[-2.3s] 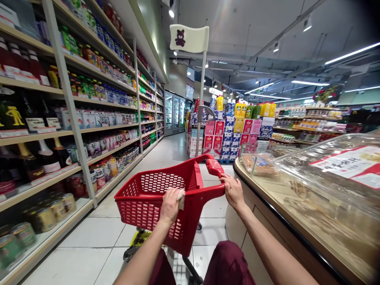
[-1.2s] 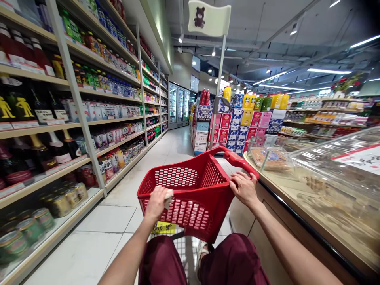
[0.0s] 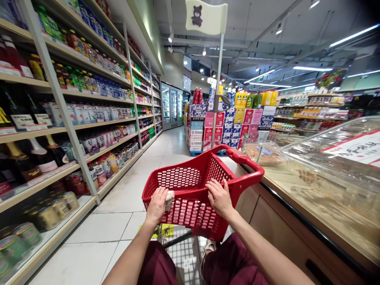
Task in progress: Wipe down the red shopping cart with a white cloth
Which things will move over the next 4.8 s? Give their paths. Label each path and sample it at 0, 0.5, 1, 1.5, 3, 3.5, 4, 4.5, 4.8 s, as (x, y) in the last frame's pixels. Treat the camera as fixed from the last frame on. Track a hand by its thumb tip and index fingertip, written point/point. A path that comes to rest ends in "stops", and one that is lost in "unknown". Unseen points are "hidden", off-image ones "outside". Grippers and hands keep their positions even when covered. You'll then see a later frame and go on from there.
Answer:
white cloth: (169, 199) (173, 196) (196, 194) (201, 193) (174, 196) (187, 191) (175, 194) (180, 192) (173, 192)
red shopping cart: (195, 191) (194, 191) (194, 191) (196, 192) (196, 191) (196, 190) (192, 188) (189, 185) (192, 184)
left hand: (170, 198)/(173, 189) (171, 198)/(172, 190) (190, 197)/(193, 188) (195, 198)/(197, 188) (168, 200)/(172, 190) (181, 200)/(185, 189) (174, 196)/(177, 187) (175, 197)/(178, 186) (173, 200)/(171, 184)
right hand: (208, 192)/(202, 186) (210, 193)/(205, 186) (221, 192)/(214, 183) (223, 189)/(220, 181) (202, 199)/(198, 190) (201, 199)/(197, 189) (202, 197)/(197, 187) (206, 189)/(201, 180) (176, 195)/(173, 184)

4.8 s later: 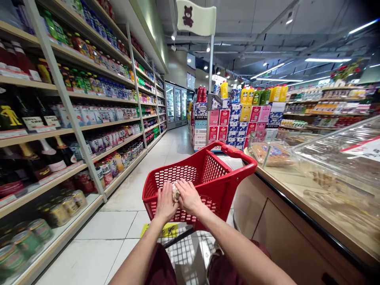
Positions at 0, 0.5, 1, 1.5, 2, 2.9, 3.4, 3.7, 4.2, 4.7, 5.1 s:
white cloth: (175, 193) (214, 180) (230, 170) (239, 171) (227, 173) (208, 180) (216, 178) (201, 182) (169, 191) (169, 191) (201, 182)
red shopping cart: (195, 186) (191, 186) (193, 186) (193, 188) (193, 190) (192, 188) (201, 181) (203, 183) (199, 187) (200, 187) (195, 187)
left hand: (175, 202)/(173, 185) (166, 204)/(164, 189) (177, 203)/(176, 188) (176, 205)/(176, 189) (176, 206)/(174, 190) (177, 207)/(177, 190) (185, 200)/(182, 186) (183, 202)/(184, 186) (153, 210)/(154, 193) (151, 211)/(153, 194) (179, 206)/(181, 188)
right hand: (177, 197)/(175, 185) (213, 183)/(209, 177) (232, 174)/(229, 166) (237, 169)/(232, 167) (227, 177)/(225, 172) (213, 185)/(208, 179) (219, 181)/(214, 177) (206, 187)/(201, 182) (171, 197)/(167, 191) (171, 197)/(166, 192) (206, 187)/(199, 180)

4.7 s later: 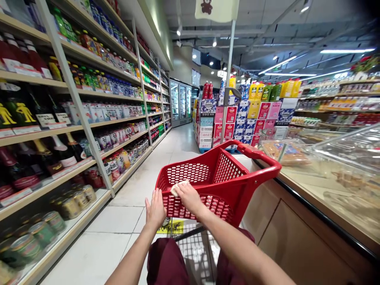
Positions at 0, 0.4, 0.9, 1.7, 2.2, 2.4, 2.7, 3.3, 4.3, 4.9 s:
white cloth: (177, 188) (210, 180) (241, 166) (261, 160) (258, 170) (246, 188) (245, 177) (224, 194) (166, 213) (184, 191)
red shopping cart: (209, 184) (203, 185) (201, 183) (202, 184) (202, 183) (202, 184) (202, 184) (203, 188) (207, 191) (205, 185)
left hand: (160, 207)/(161, 190) (188, 203)/(190, 186) (195, 203)/(197, 185) (206, 202)/(208, 184) (206, 202)/(208, 184) unknown
right hand: (180, 194)/(174, 188) (216, 185)/(208, 178) (247, 176)/(238, 167) (260, 171)/(251, 163) (256, 182)/(254, 171) (248, 193)/(242, 187) (247, 188)/(242, 185) (226, 193)/(219, 189) (163, 213)/(162, 209) (185, 198)/(181, 189)

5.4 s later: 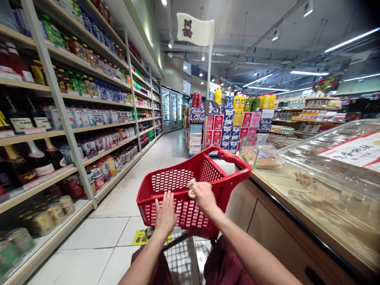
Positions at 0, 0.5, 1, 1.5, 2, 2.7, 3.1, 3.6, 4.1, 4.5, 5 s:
white cloth: (192, 188) (206, 187) (227, 172) (206, 179) (191, 200) (222, 173) (233, 172) (215, 179) (184, 190) (173, 196) (172, 195)
left hand: (170, 212)/(171, 194) (179, 211)/(180, 192) (179, 211)/(181, 192) (178, 212)/(181, 192) (191, 197)/(192, 188) (182, 204)/(178, 189) (176, 209)/(176, 191) (165, 212)/(162, 194) (152, 217)/(149, 198) (145, 220)/(140, 202) (142, 221)/(139, 203)
right hand: (196, 191)/(192, 186) (212, 182)/(209, 176) (226, 178)/(223, 168) (211, 184)/(206, 178) (192, 192)/(188, 186) (221, 177)/(217, 171) (227, 176)/(225, 171) (214, 184)/(209, 178) (188, 193)/(183, 188) (177, 199)/(172, 192) (171, 198)/(167, 193)

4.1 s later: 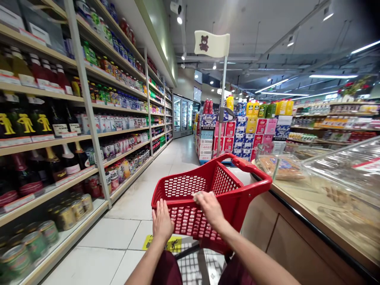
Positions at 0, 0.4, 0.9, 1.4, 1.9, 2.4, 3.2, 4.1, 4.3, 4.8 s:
white cloth: (198, 197) (187, 202) (186, 201) (205, 195) (240, 182) (236, 186) (232, 217) (171, 202) (168, 232) (171, 208)
left hand: (166, 223)/(163, 202) (159, 224)/(154, 206) (157, 225)/(153, 207) (173, 220)/(172, 200) (192, 218)/(194, 198) (194, 218)/(197, 198) (191, 219)/(194, 199) (156, 228)/(154, 209) (150, 231)/(147, 211) (155, 225)/(153, 206)
right hand: (202, 200)/(197, 195) (191, 205)/(186, 198) (185, 204)/(181, 198) (207, 201)/(201, 197) (245, 189)/(236, 184) (245, 189)/(236, 184) (232, 213)/(224, 208) (172, 217)/(166, 212) (164, 231)/(161, 230) (172, 217)/(169, 214)

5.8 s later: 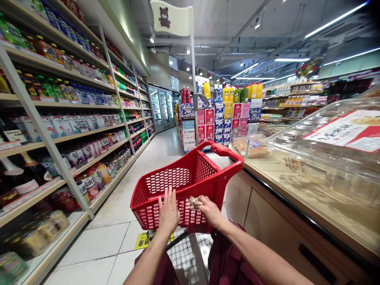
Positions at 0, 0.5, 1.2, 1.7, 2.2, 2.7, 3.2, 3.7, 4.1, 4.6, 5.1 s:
white cloth: (195, 203) (222, 168) (199, 173) (217, 160) (213, 160) (199, 169) (204, 168) (182, 181) (164, 186) (175, 184) (179, 185)
red shopping cart: (182, 188) (181, 186) (177, 183) (178, 180) (176, 178) (176, 179) (174, 176) (178, 178) (181, 179) stops
left hand: (173, 208)/(174, 189) (181, 205)/(183, 186) (183, 201)/(185, 184) (183, 198)/(184, 182) (184, 195)/(183, 180) (184, 196)/(184, 180) (202, 179)/(200, 164) (184, 182)/(186, 175) (170, 186)/(173, 181) (174, 188)/(177, 182) (171, 191)/(175, 183)
right hand: (197, 200)/(192, 199) (228, 179)/(220, 176) (213, 173)/(206, 170) (217, 168)/(212, 163) (214, 164)/(210, 160) (207, 170)/(202, 165) (205, 168)/(202, 157) (213, 164)/(209, 158) (207, 168)/(203, 163) (196, 175)/(194, 174) (192, 181)/(188, 176)

